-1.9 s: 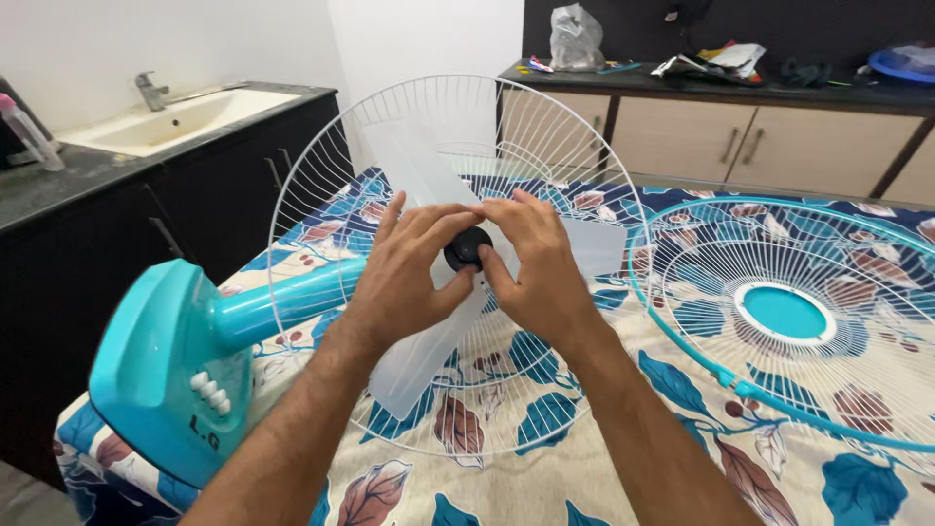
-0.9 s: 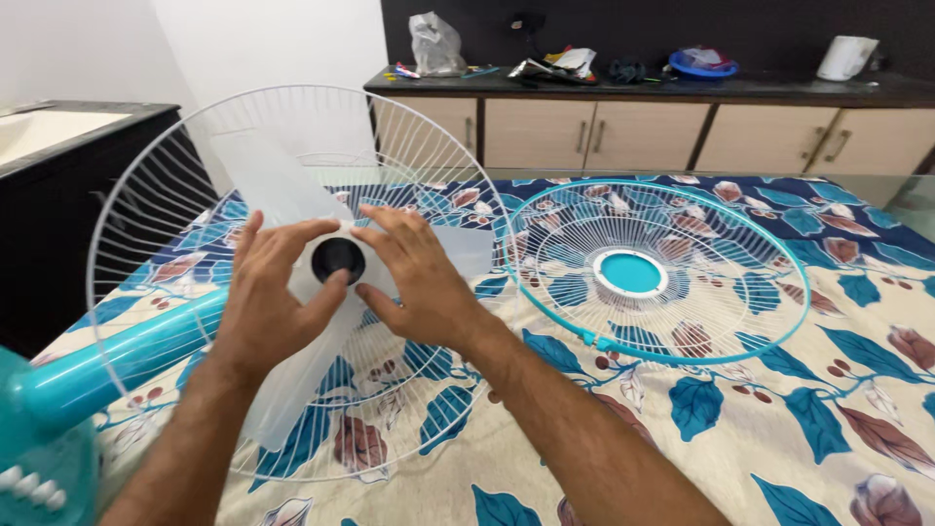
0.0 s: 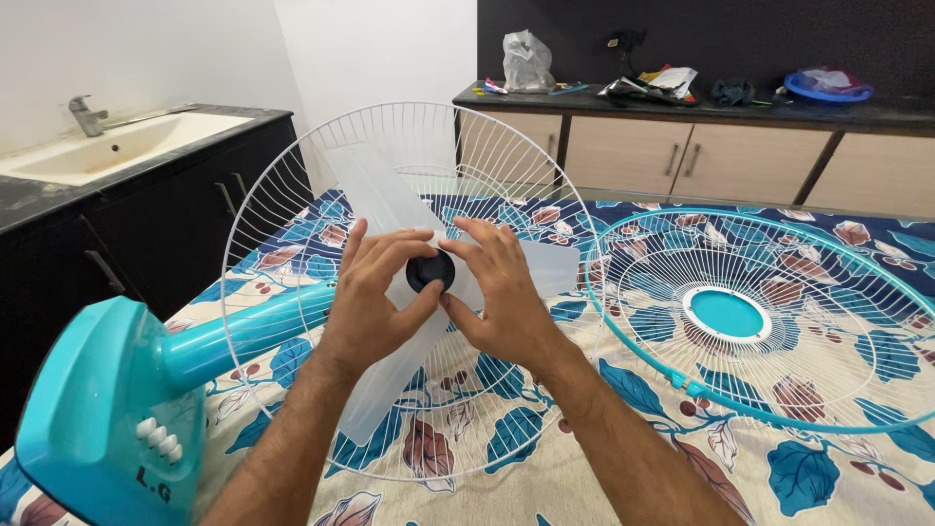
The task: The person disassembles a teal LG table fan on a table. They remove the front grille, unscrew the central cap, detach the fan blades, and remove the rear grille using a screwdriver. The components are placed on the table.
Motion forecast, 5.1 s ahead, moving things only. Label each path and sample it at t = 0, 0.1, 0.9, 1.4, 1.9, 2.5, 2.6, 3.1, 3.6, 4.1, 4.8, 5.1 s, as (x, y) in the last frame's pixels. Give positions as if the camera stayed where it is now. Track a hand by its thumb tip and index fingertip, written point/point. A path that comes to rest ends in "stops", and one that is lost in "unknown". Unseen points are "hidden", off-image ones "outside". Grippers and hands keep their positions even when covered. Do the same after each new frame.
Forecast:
black round blade cap: (430, 272) (430, 271) (398, 266) (402, 266) (401, 266) (398, 266) (397, 267) (395, 284) (402, 289) (414, 295) (686, 316) (685, 329)
left hand: (434, 291)/(432, 253) (429, 290)/(434, 239) (419, 285)/(407, 236) (422, 291)/(411, 239) (430, 299)/(411, 240) (447, 285)/(426, 248) (452, 274)/(422, 242) (414, 305)/(403, 211) (413, 297)/(412, 220) (409, 302)/(425, 240) (454, 295)/(446, 262) (455, 294)/(447, 263)
right hand: (442, 301)/(441, 245) (442, 300)/(442, 244) (444, 266)/(449, 271) (439, 285)/(422, 242) (440, 280)/(434, 248) (449, 268)/(444, 254) (453, 271)/(441, 251) (431, 291)/(437, 258) (414, 290)/(422, 252) (423, 284)/(436, 264) (683, 316)/(695, 292) (688, 328)/(694, 314)

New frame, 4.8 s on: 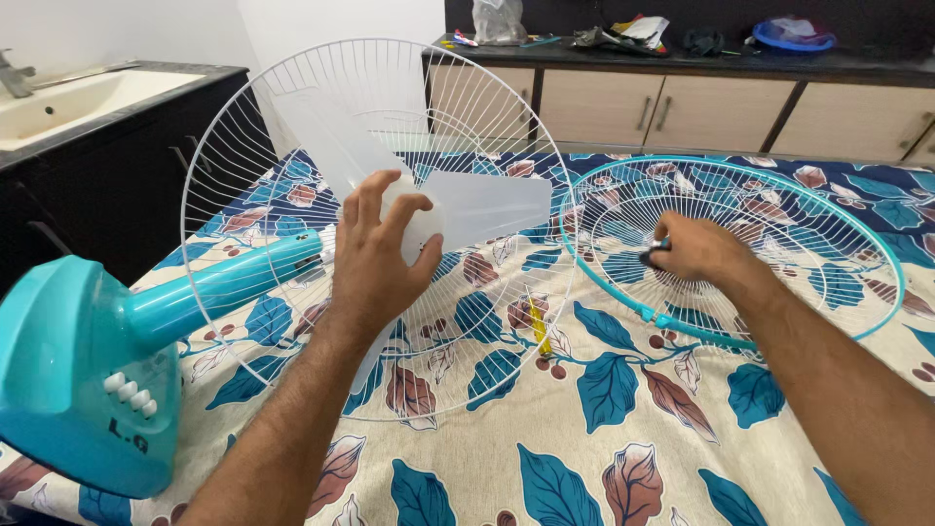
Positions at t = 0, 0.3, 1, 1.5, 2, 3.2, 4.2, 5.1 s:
translucent three-blade fan propeller: (413, 219) (413, 221) (395, 210) (397, 213) (384, 214) (402, 223) (395, 214) (426, 176)
left hand: (433, 243)/(424, 209) (435, 242)/(426, 211) (423, 238)/(415, 217) (379, 215)/(343, 183) (364, 219)/(373, 219) (374, 235)/(337, 197) (415, 279)/(387, 236) (414, 231)/(399, 189)
right hand: (653, 260)/(664, 236) (658, 272)/(663, 259) (639, 239)/(635, 221) (597, 176)/(601, 160) (419, 188)/(416, 177) (428, 238)/(450, 182) (424, 211)/(429, 234) (449, 206)/(441, 194)

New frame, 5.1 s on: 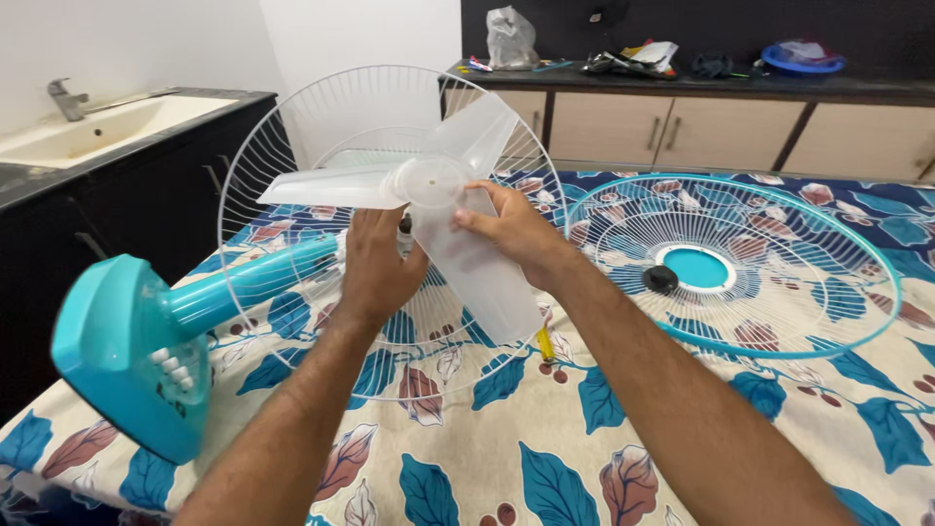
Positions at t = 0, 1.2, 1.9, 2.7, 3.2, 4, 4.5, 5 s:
translucent three-blade fan propeller: (434, 184) (729, 243) (695, 254) stops
left hand: (424, 237)/(411, 198) (413, 214)/(411, 213) (415, 245)/(406, 207) (425, 231)/(400, 216) (418, 245)/(388, 209) (426, 234)/(394, 200) (425, 245)/(386, 208) (428, 231)/(391, 192)
right hand: (456, 214)/(449, 203) (735, 236)/(732, 249) (606, 181)/(618, 167) (548, 238)/(566, 197) (433, 272)/(437, 227) stops

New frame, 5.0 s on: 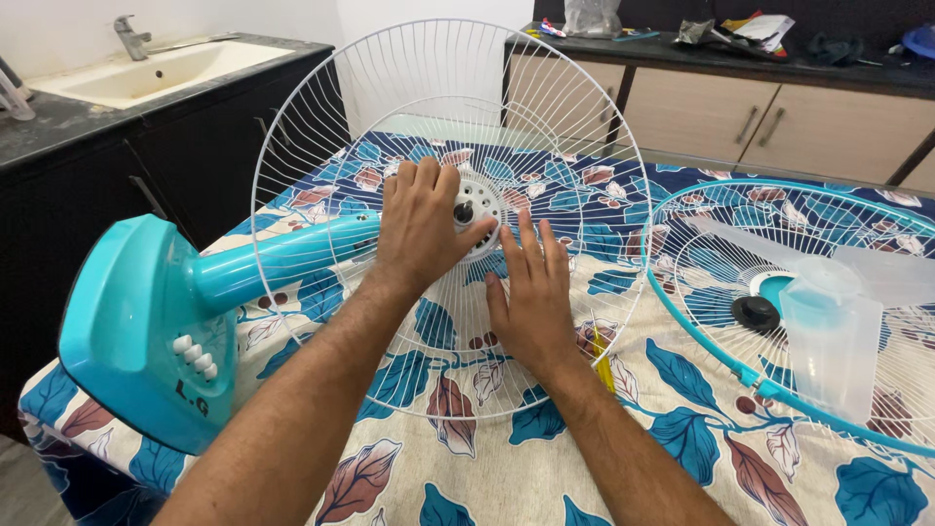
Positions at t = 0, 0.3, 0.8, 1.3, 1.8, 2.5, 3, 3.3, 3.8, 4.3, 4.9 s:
left hand: (492, 227)/(455, 177) (460, 241)/(446, 196) (480, 236)/(459, 193) (458, 240)/(447, 192) (467, 240)/(446, 194) (455, 245)/(473, 187) (469, 240)/(472, 194) (479, 250)/(438, 234) (467, 242)/(448, 185) (467, 249)/(466, 195) (464, 245)/(433, 224)
right hand: (492, 279)/(505, 230) (490, 279)/(506, 230) (488, 279)/(501, 230) (455, 309)/(497, 227) stops

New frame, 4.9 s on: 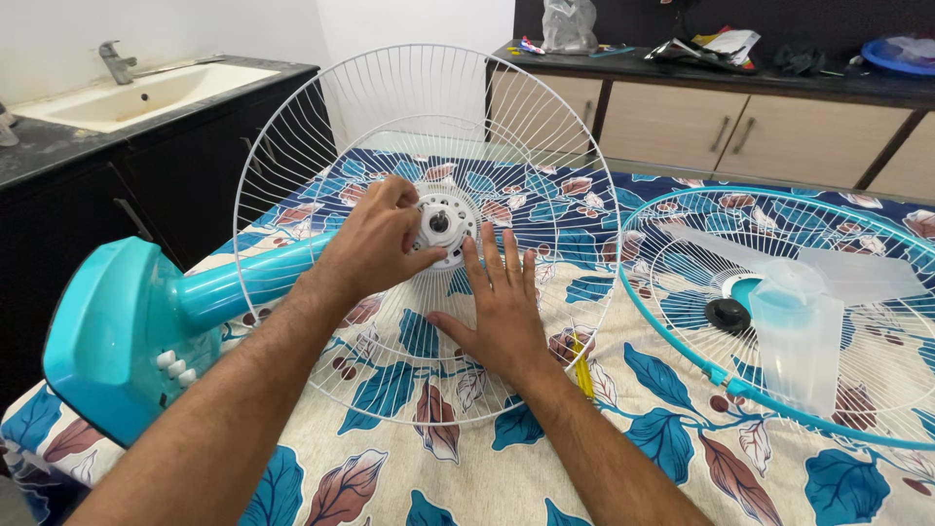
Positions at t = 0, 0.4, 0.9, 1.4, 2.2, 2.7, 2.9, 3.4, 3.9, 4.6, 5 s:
left hand: (442, 258)/(412, 239) (444, 258)/(409, 241) (444, 253)/(434, 206) (464, 252)/(422, 220) (441, 256)/(410, 228) (445, 262)/(435, 189) (442, 261)/(406, 243) (455, 250)/(424, 206) (454, 257)/(436, 203) (458, 254)/(442, 197) (439, 251)/(435, 209)
right hand: (429, 322)/(470, 241) (429, 322)/(469, 242) (429, 321)/(469, 243) (427, 319)/(468, 240) (426, 322)/(467, 241) (428, 321)/(468, 242) (428, 322)/(469, 242) (428, 321)/(468, 240) (426, 320)/(468, 240) (462, 225)/(466, 227) (464, 223)/(466, 230)

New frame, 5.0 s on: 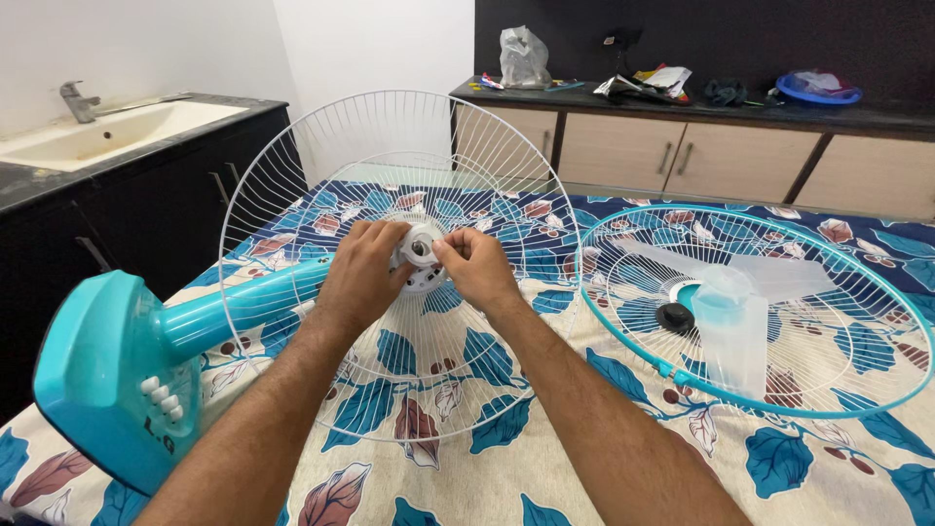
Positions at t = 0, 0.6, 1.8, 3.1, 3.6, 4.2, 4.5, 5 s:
white plastic lock nut: (421, 245) (423, 237) (672, 296) (644, 306) stops
white wire rear grille: (412, 259) (412, 259) (410, 254) (398, 252) (405, 252) (410, 267) (413, 275) (418, 283)
teal table fan body: (159, 342) (159, 342) (159, 342) (159, 342) (159, 342) (163, 320) (168, 324) (177, 326)
left hand: (414, 271)/(409, 233) (415, 263)/(407, 239) (423, 265)/(411, 241) (384, 266)/(383, 240) (176, 220)/(162, 215) (301, 312)/(318, 274) (311, 315)/(310, 269) (305, 321)/(301, 269)
right hand: (436, 244)/(438, 251) (439, 238)/(435, 241) (681, 276)/(694, 267) (539, 288)/(541, 267) (542, 285)/(545, 269) (549, 283)/(540, 273) (558, 276)/(550, 269) (563, 276)/(552, 270)

